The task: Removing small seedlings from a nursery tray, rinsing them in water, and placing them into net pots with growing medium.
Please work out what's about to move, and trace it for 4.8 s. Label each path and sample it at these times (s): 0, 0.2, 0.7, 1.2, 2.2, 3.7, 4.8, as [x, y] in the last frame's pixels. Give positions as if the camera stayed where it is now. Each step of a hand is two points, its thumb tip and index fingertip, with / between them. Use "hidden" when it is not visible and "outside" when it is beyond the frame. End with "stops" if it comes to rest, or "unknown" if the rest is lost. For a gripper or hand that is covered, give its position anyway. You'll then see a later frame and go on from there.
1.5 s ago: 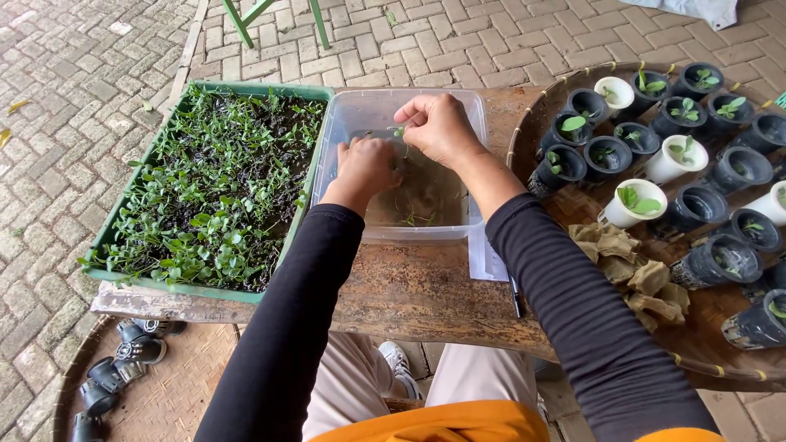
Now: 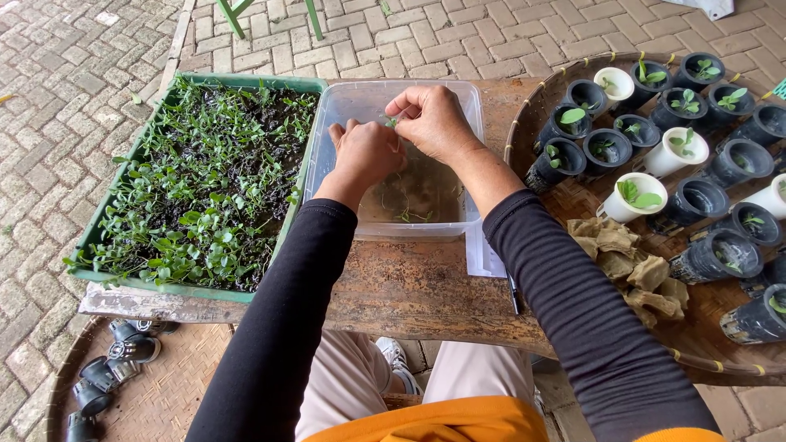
small green seedling with thin root: [393, 124] [395, 128] [398, 139] [385, 107] [619, 100] [623, 205] [660, 203]
tan piece of growing medium: hidden hidden hidden hidden hidden [587, 210] [565, 223]
left hand: [398, 163]/[396, 156] [405, 151]/[394, 149] [394, 141]/[390, 138] [395, 127]/[389, 131] [530, 202]/[530, 194] [571, 230]/[566, 223] [555, 225]/[550, 222]
right hand: [399, 124]/[393, 114] [396, 120]/[393, 105] [414, 142]/[405, 135] [390, 117]/[393, 109] [615, 115]/[606, 116] [600, 227]/[618, 204] [641, 214]/[652, 195]

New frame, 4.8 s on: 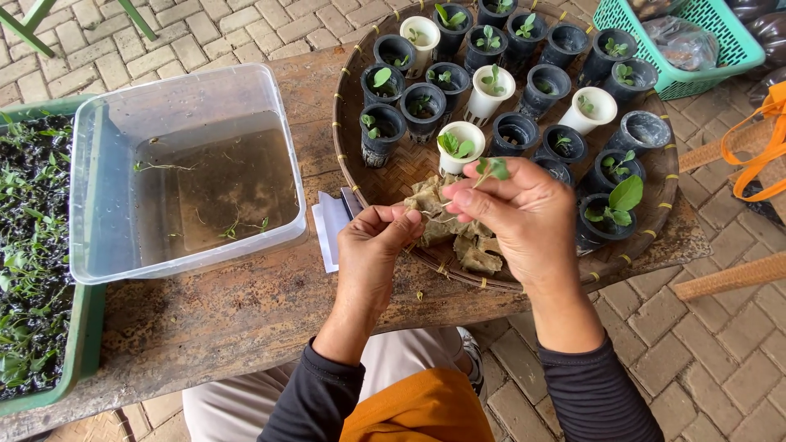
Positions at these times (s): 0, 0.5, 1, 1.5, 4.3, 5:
small green seedling with thin root: [486, 173] [461, 183] [469, 197] [462, 207] hidden outside
left hand: [410, 213]/[408, 211] [414, 213]/[408, 215] [407, 210]/[414, 208] [428, 226]/[412, 195] outside outside
right hand: [465, 190]/[470, 170] [444, 197]/[451, 182] [437, 203]/[446, 173] [442, 215]/[441, 184] unknown

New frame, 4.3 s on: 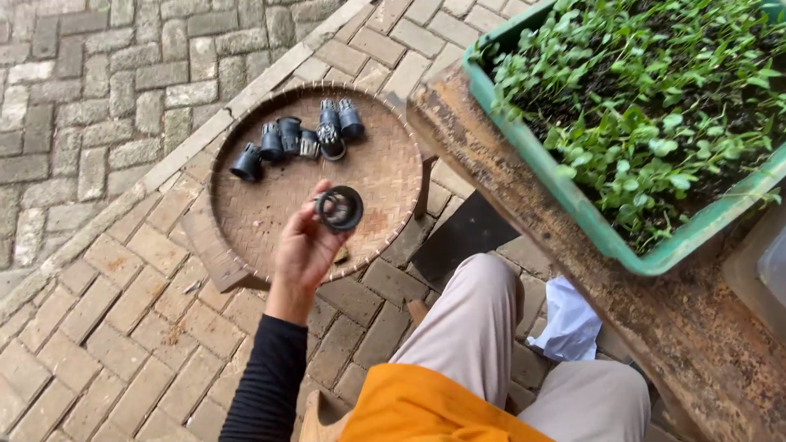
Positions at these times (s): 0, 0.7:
black plastic net pot: [338, 209] [396, 297]
left hand: [315, 206]/[329, 183] [372, 271]/[395, 252]

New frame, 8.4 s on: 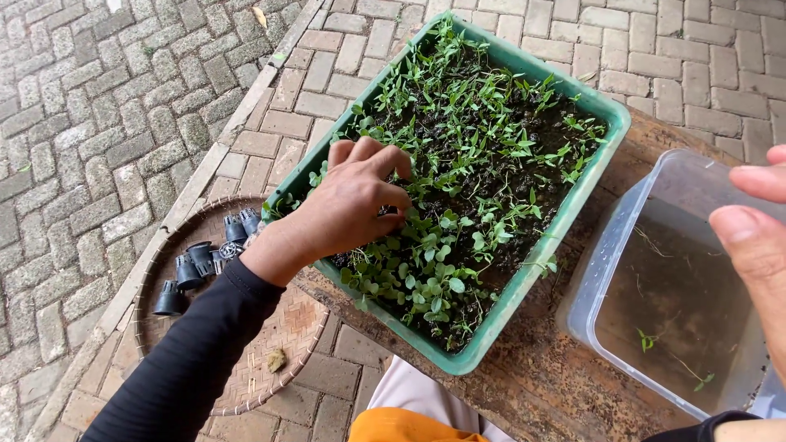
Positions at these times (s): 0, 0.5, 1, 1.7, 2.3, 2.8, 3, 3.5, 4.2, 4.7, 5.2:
small green seedling with round leaves: [395, 196] [392, 191] [387, 174] [719, 236] [706, 227] hidden hidden hidden hidden hidden hidden
left hand: [401, 231]/[400, 220] [388, 207]/[386, 197] [389, 186]/[381, 185] [711, 241]/[706, 234] [693, 242]/[683, 235] [661, 269]/[660, 252] [649, 254]/[645, 248] [652, 249]/[648, 249] [662, 257]/[656, 252] [660, 247]/[659, 251] [665, 248]/[650, 250]

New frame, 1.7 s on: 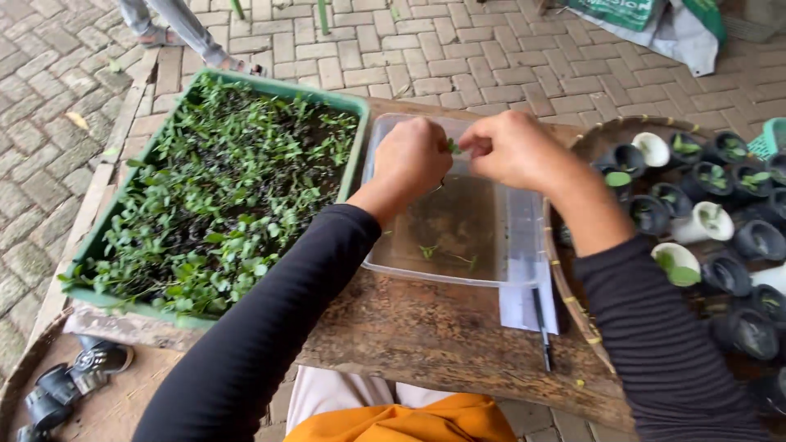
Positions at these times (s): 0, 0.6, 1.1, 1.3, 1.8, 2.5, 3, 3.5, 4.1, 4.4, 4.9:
small green seedling with round leaves: [451, 150] [456, 149] hidden hidden hidden hidden hidden hidden hidden [452, 148] [447, 134]
left hand: [441, 155]/[440, 152] [456, 163]/[451, 161] [450, 192]/[446, 180] [442, 185]/[439, 182] [440, 180]/[439, 182] [446, 183]/[441, 181] [441, 176]/[442, 179] [444, 175]/[437, 182] [437, 183]/[444, 175] [450, 170]/[444, 167] [450, 149]/[451, 143]
right hand: [474, 164]/[462, 145] [469, 156]/[457, 136] [471, 155]/[462, 144] [471, 152]/[462, 142] [471, 150]/[462, 142] [469, 149]/[461, 142] [469, 148]/[461, 142] [468, 145]/[461, 140] [468, 144]/[461, 140] [468, 138]/[462, 131] [630, 192]/[635, 169]

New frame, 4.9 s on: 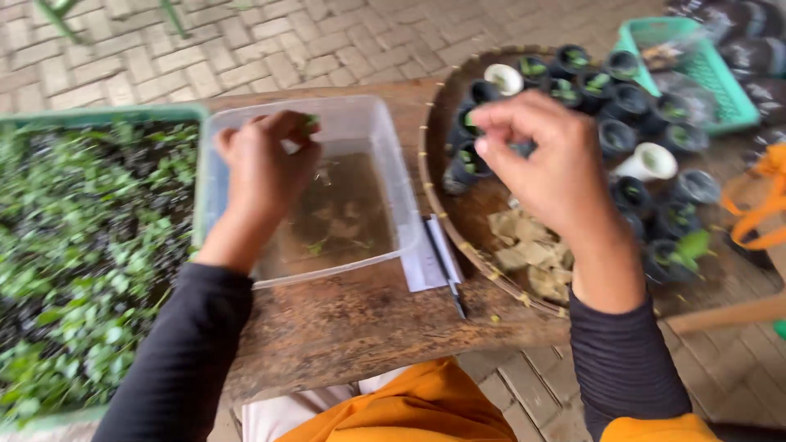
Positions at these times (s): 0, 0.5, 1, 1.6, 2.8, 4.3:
small green seedling with round leaves: [309, 125] [313, 140] [332, 142] [335, 129] [324, 123] [308, 82]
tan piece of growing medium: hidden [543, 232] [426, 175] [344, 144] [334, 152] [345, 154]
left hand: [315, 141]/[314, 134] [324, 147]/[312, 145] [342, 156]/[329, 150] [338, 143]/[331, 147] [332, 139]/[327, 142] [321, 100]/[307, 89]
right hand: [482, 142]/[479, 118] [533, 242]/[534, 223] [445, 173]/[439, 155] [359, 144]/[355, 131] [351, 150]/[335, 141] [352, 165]/[351, 155]

